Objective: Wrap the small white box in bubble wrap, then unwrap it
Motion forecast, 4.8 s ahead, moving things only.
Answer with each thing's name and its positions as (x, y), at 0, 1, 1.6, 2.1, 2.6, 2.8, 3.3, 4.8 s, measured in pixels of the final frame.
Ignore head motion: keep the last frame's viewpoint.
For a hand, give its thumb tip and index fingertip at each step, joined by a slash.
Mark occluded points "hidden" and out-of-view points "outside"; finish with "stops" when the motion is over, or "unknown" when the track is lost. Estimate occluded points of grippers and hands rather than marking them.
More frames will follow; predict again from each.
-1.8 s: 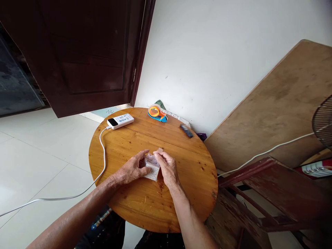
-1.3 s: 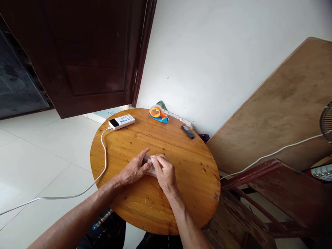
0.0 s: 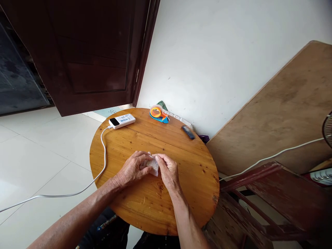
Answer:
left hand: (149, 167)/(153, 160) (149, 167)/(151, 162) (146, 166)/(150, 159) (140, 159)/(142, 157) (146, 163)/(148, 162) (146, 163)/(147, 163) (146, 163)/(148, 164) (155, 179)/(153, 148)
right hand: (157, 156)/(152, 156) (160, 164)/(155, 163) (168, 159)/(163, 159) (160, 164)/(158, 159) (157, 163)/(154, 162) (160, 161)/(156, 161) (156, 164)/(152, 160) (168, 136)/(166, 141)

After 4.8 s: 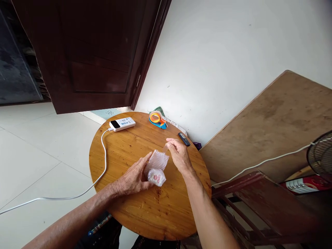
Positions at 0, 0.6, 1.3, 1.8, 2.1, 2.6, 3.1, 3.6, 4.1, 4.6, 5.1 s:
bubble wrap sheet: (157, 168) (155, 172) (159, 174) (157, 173) (158, 173) (156, 168) (155, 162) (154, 163) (148, 161) (147, 166) (149, 176)
small white box: (156, 178) (153, 182) (165, 175) stops
left hand: (154, 183)/(152, 153) (149, 175)/(154, 163) (154, 161)/(154, 160) (153, 152)/(155, 152) (160, 155)/(153, 153) (146, 150)/(146, 150) (144, 147)/(144, 144) (148, 145)/(147, 143) (159, 189)/(161, 191) (146, 167)/(142, 161) (161, 219)/(171, 218)
right hand: (167, 143)/(165, 147) (168, 151)/(165, 149) (172, 164)/(168, 170) (172, 154)/(168, 154) (171, 156)/(168, 154) (176, 158)/(172, 154) (176, 157)/(172, 154) (170, 159)/(169, 150) stops

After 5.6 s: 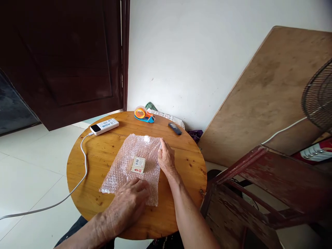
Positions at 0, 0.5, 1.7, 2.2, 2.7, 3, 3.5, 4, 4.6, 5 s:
small white box: (139, 165) (139, 164) (178, 160) (178, 160) (178, 160) (178, 160) (178, 160) (178, 160) (166, 158) (145, 161)
left hand: (143, 193)/(147, 199) (147, 195)/(148, 197) (146, 191)/(148, 192) (136, 164)/(137, 155) (144, 136)/(142, 133) (149, 137)/(147, 136) (140, 158)/(143, 149) (150, 195)/(151, 171) (152, 197)/(152, 170) (150, 196)/(153, 167)
right hand: (160, 151)/(158, 140) (141, 166)/(140, 153) (157, 158)/(151, 153) (155, 160)/(150, 152) (155, 160)/(149, 153) (154, 160)/(149, 153) (154, 159)/(149, 153) (154, 158)/(149, 152) (161, 161)/(164, 153) (143, 161)/(146, 157)

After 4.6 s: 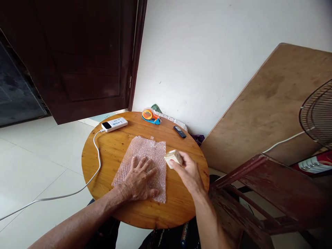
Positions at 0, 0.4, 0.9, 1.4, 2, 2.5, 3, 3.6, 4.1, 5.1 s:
bubble wrap sheet: (143, 168) (143, 168) (143, 168) (143, 168) (143, 168) (143, 168) (143, 168) (147, 157) (148, 157) (145, 157)
small white box: (173, 158) (154, 161) (146, 162) (146, 162) (146, 163) (147, 163) (147, 163) (147, 163) (147, 163) hidden
left hand: (159, 194)/(158, 169) (157, 193)/(159, 167) (137, 188)/(136, 164) unknown
right hand: (169, 161)/(171, 154) (152, 161)/(153, 156) (146, 170)/(148, 155) (147, 168)/(147, 158) (148, 169)/(146, 157) (149, 198)/(145, 190) (149, 194)/(146, 197) (156, 167)/(156, 167) (153, 160)/(154, 162) (145, 171)/(141, 167)

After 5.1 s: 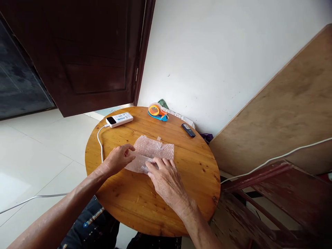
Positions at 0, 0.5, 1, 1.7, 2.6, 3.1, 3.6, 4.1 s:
bubble wrap sheet: (151, 156) (151, 156) (157, 153) (162, 162) (157, 158) stops
left hand: (135, 156)/(135, 152) (133, 161)/(132, 158) (152, 162)/(150, 164) (152, 166)/(154, 164) (153, 167)/(154, 168) (153, 168)/(155, 153) (150, 167)/(157, 154) (150, 168)/(157, 164)
right hand: (152, 172)/(147, 167) (151, 169)/(148, 168) (152, 170)/(148, 156) (168, 169)/(175, 159) (156, 159)/(161, 151) (159, 167)/(159, 152) (167, 159)/(168, 148) (169, 153)/(170, 149)

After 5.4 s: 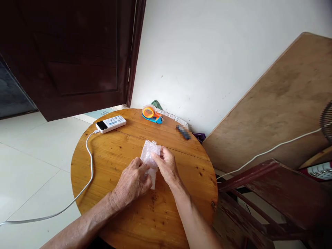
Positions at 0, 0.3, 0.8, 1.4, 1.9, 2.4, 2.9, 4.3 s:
bubble wrap sheet: (150, 160) (152, 165) (150, 182) (148, 177) (147, 174) (148, 173) stops
left hand: (145, 176)/(150, 169) (144, 174)/(147, 167) (143, 176)/(150, 169) (147, 177)/(144, 177) (150, 178)/(152, 163) (150, 174)/(151, 160) (147, 165)/(144, 152) (146, 166)/(149, 162)
right hand: (152, 153)/(154, 154) (154, 163)/(157, 165) (154, 184)/(151, 184) (151, 175)/(152, 175) (151, 164)/(150, 161) (155, 158)/(155, 159) (151, 158)/(148, 161) (153, 167)/(148, 169)

